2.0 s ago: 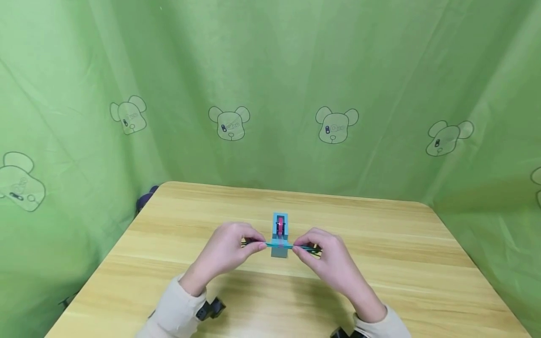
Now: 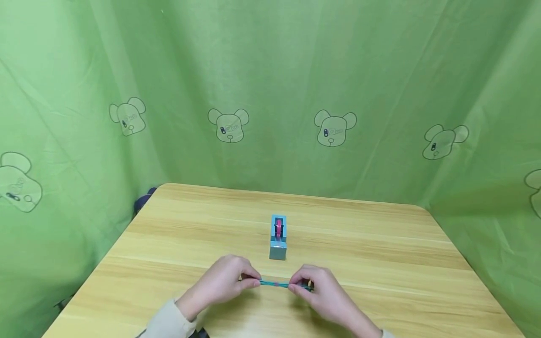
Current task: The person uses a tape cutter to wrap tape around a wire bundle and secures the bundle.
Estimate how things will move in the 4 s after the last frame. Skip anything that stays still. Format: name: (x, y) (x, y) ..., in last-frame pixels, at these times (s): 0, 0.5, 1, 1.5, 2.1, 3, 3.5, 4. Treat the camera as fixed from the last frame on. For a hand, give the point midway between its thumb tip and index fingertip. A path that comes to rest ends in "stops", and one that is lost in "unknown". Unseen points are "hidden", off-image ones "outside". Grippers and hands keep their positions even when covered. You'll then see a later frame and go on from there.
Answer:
teal wire bundle: (275, 284) (273, 290) (273, 295) (272, 298) stops
left hand: (275, 281) (273, 288) (272, 293) (270, 297) (269, 299) unknown
right hand: (301, 285) (300, 291) (299, 295) (300, 298) stops

